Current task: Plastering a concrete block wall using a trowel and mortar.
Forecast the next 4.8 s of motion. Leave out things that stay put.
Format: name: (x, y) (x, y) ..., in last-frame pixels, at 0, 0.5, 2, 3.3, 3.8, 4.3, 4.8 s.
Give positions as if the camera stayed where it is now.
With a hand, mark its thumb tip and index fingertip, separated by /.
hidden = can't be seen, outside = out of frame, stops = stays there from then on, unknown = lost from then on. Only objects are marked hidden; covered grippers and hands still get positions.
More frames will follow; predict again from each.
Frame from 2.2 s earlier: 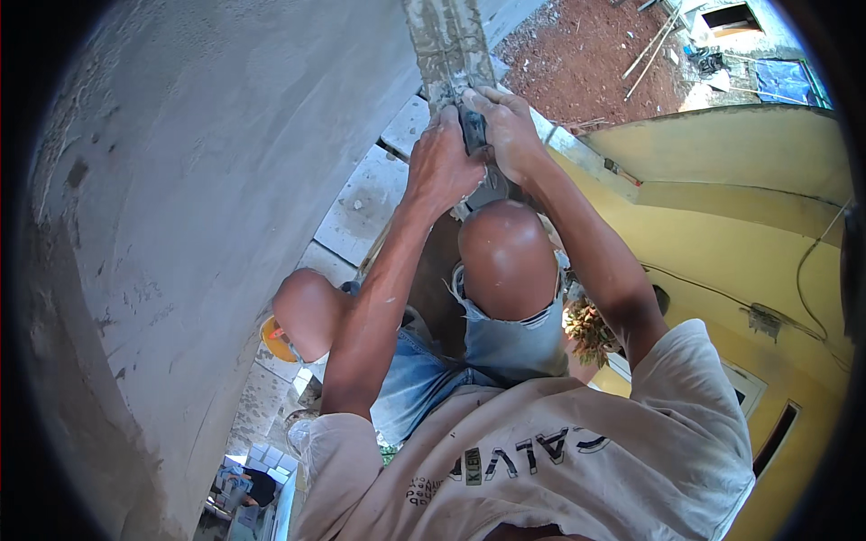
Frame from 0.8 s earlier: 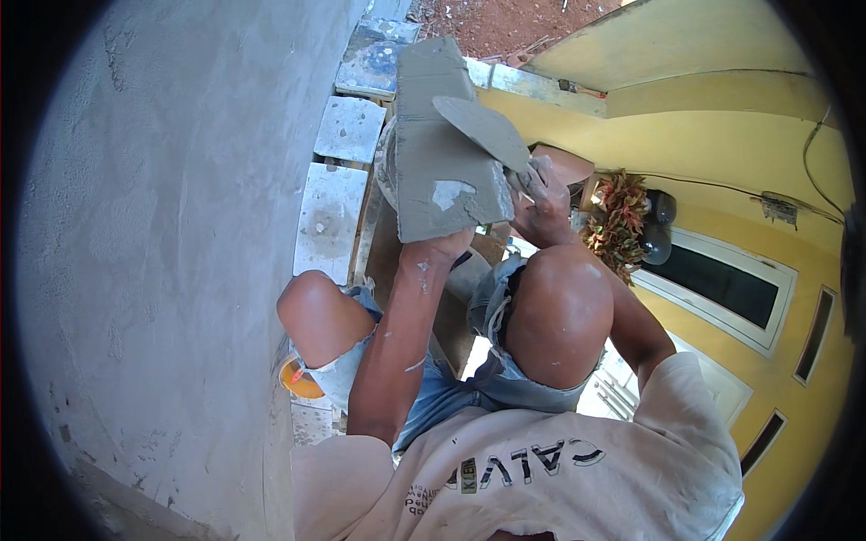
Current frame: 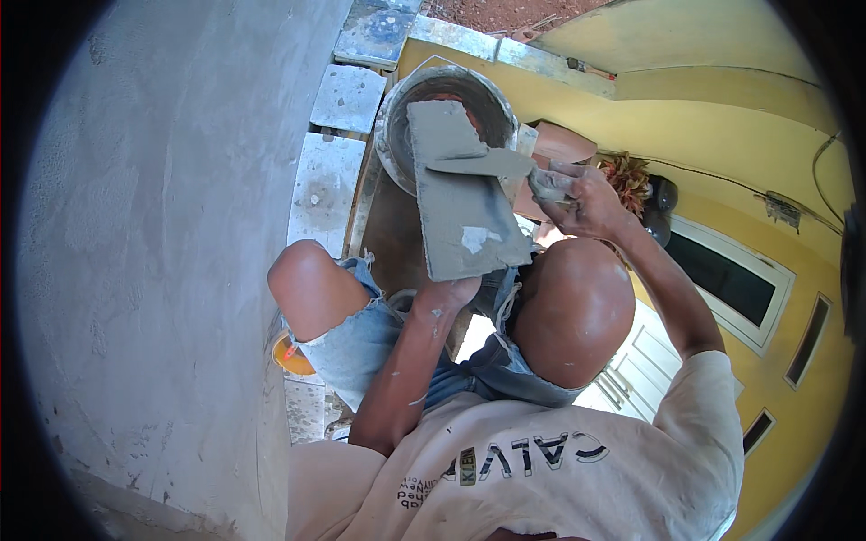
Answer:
rectangular steel plastering trowel: (457, 189) (462, 187) (459, 176) (358, 79) (409, 83) (451, 93) (454, 98)
pointed mortar trowel with wooden handle: (503, 165) (519, 180) (576, 190) (442, 103) (458, 169) (528, 130) (524, 159)
mortar-coated bucket: (447, 128) (447, 128) (447, 128) (447, 128) (448, 169) (456, 170) (465, 172)
left hand: (464, 236)/(464, 211) (450, 197)/(461, 185) (443, 180)/(461, 170) (367, 102)/(372, 88) (405, 79)/(414, 70) (455, 93)/(455, 85) (445, 90)/(452, 80)
right hand: (548, 200)/(537, 180) (561, 224)/(553, 203) (615, 235)/(608, 211) (492, 129)/(488, 125) (496, 169)/(492, 158) (545, 151)/(545, 146) (541, 173)/(550, 178)

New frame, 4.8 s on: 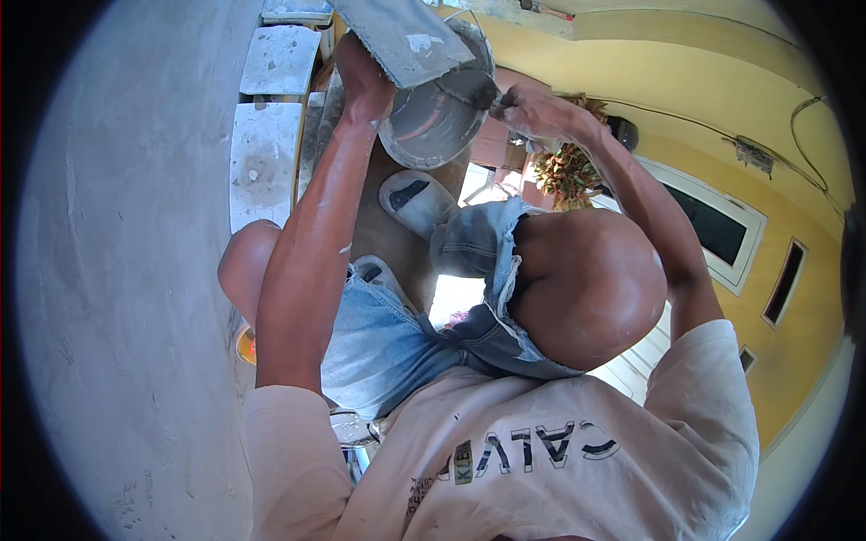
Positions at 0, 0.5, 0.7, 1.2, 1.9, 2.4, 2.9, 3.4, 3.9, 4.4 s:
rectangular steel plastering trowel: (403, 32) (392, 36) (394, 34) (394, 36) (330, 36) (340, 37) (312, 37) (341, 17) (337, 23) (370, 36)
pointed mortar trowel with wooden handle: (487, 97) (469, 140) (476, 108) (477, 125) (429, 158) (483, 110) (439, 116) (422, 109) (399, 84) (402, 82)
mortar-coated bucket: (436, 97) (437, 104) (433, 95) (437, 99) (428, 99) (434, 98) (414, 94) (420, 99) (402, 95) (410, 98)
left hand: (393, 23)/(400, 14) (381, 30)/(383, 19) (387, 36)/(393, 27) (377, 27)/(384, 31) (350, 43)/(336, 31) (353, 43)/(344, 32) (331, 45)/(324, 37) (326, 34)/(336, 23) (329, 1)/outside outside
right hand: (508, 111)/(518, 117) (483, 133)/(485, 154) (490, 132)/(494, 133) (488, 129)/(499, 133) (444, 144)/(432, 158) (506, 105)/(509, 129) (477, 127)/(483, 142) (458, 140)/(455, 130) (434, 128)/(436, 102) (440, 124)/(438, 107)

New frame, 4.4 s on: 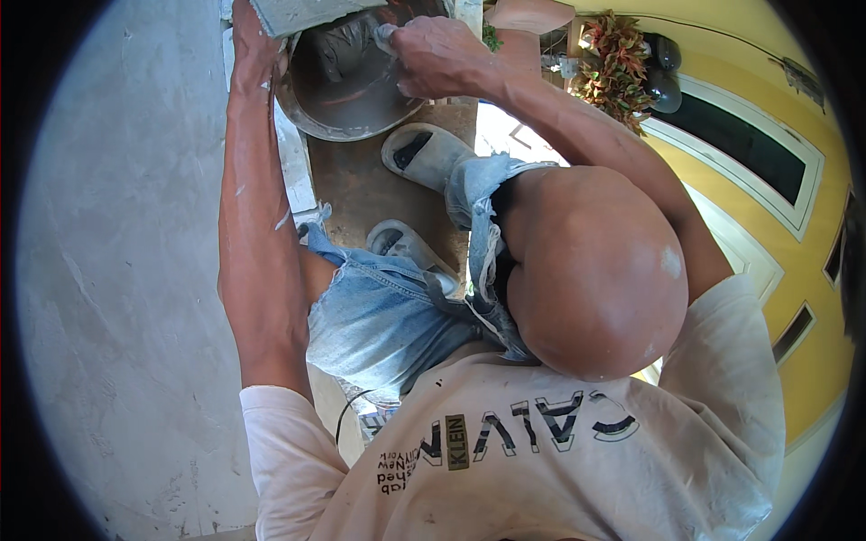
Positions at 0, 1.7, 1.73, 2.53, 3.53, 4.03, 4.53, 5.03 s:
rectangular steel plastering trowel: (304, 9) outside outside outside outside (306, 7) (307, 31) (292, 91)
pointed mortar trowel with wooden handle: (357, 41) (380, 59) (385, 60) (415, 34) (424, 33) (412, 45) (392, 88) (444, 75)
mortar-coated bucket: (357, 60) (378, 54) (379, 51) (401, 66) stops
left hand: outside outside outside outside outside (355, 10)/outside (307, 24)/(299, 6) (347, 104)/(335, 91)
right hand: (414, 72)/(408, 54) (435, 77)/(433, 64) (436, 84)/(433, 71) (439, 69)/(440, 48) (441, 63)/(457, 62) (441, 76)/(450, 61) (412, 82)/(421, 100) (496, 81)/(476, 111)

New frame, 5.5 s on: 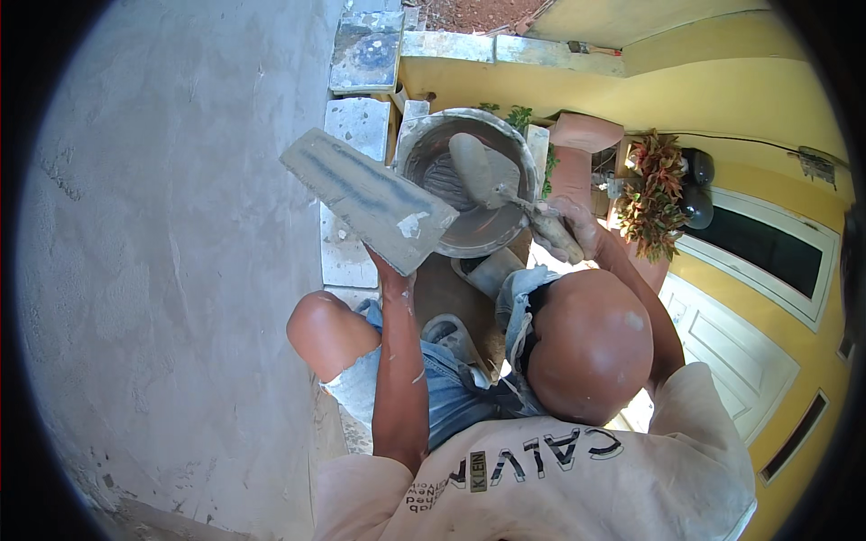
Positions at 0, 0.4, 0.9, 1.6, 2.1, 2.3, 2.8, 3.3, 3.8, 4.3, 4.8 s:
rectangular steel plastering trowel: (368, 196) (360, 185) (443, 148) (402, 150) (349, 179) (360, 210) (394, 201) (397, 199) (402, 188) (394, 164) (349, 206)
pointed mortar trowel with wooden handle: (498, 187) (498, 167) (465, 66) (520, 111) (508, 136) (494, 166) (475, 172) (478, 203) (452, 121) (501, 166) (496, 192)
left hand: (388, 220)/(375, 201) (398, 215)/(382, 196) (410, 195)/(429, 169) (374, 214)/(404, 180) (315, 237)/(334, 209) (337, 244)/(355, 219) (370, 232)/(385, 207) (377, 230)/(392, 205) (380, 226)/(395, 194) (377, 222)/(391, 189) (318, 288)/(327, 242)
right hand: (545, 198)/(531, 218) (559, 194)/(535, 211) (515, 151)/(516, 122) (535, 162)/(534, 139) (544, 191)/(544, 177) (551, 191)/(548, 186) (503, 189)/(507, 191) (520, 210)/(532, 201) (510, 182)/(505, 154) (552, 202)/(545, 186) (506, 171)/(520, 167)

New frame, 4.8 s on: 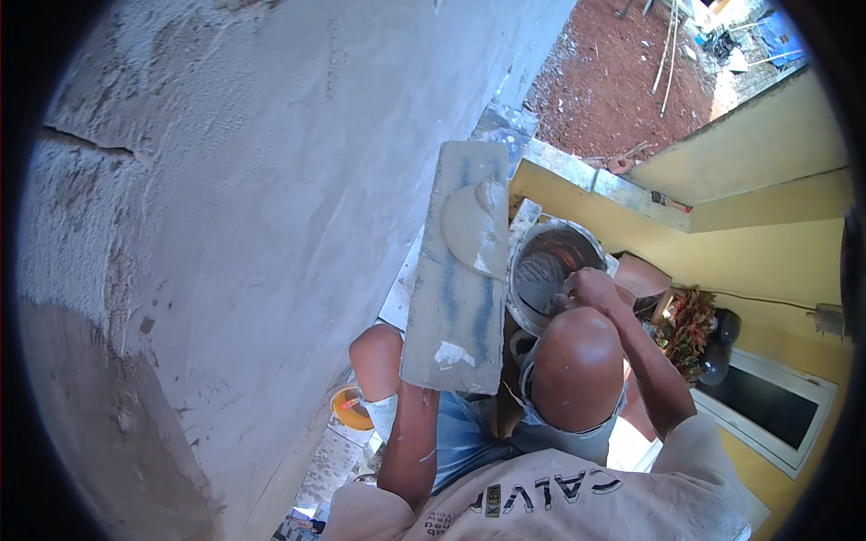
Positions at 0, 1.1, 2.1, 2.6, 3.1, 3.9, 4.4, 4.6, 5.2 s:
rectangular steel plastering trowel: (460, 268) outside hidden hidden hidden hidden hidden hidden hidden
pointed mortar trowel with wooden handle: (558, 298) hidden (587, 316) stops
left hand: (411, 315)/(433, 286) (214, 311)/(256, 324) (213, 300)/(253, 307) (214, 293)/(253, 301) (217, 292)/(255, 301) (221, 289)/(257, 299) (214, 293)/(253, 301) (216, 285)/(253, 295) (219, 293)/(256, 301)

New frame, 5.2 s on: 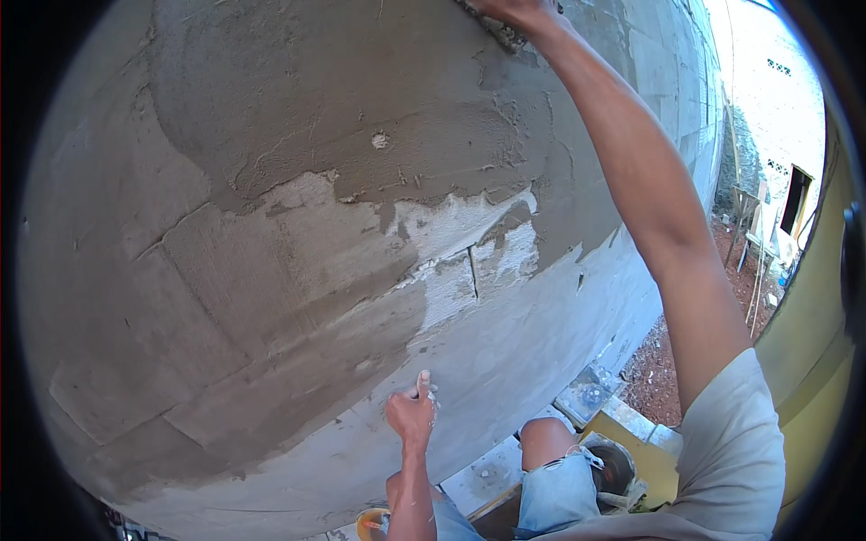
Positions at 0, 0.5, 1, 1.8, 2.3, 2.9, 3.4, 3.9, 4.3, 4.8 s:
rectangular steel plastering trowel: (498, 24) (372, 88) (360, 216) (413, 294) (551, 37) (572, 106) (494, 146) (501, 143) (592, 105) (402, 173)
left hand: (425, 369)/(431, 390) (432, 366)/(438, 386) (429, 368)/(435, 388) (379, 405)/(387, 425) stops
right hand: outside (396, 98)/(429, 83) (381, 222)/(422, 208) (416, 259)/(451, 257) outside (578, 72)/(586, 100) (525, 109)/(541, 130) (522, 116)/(543, 131) (602, 96)/(607, 110) (452, 144)/(482, 171)

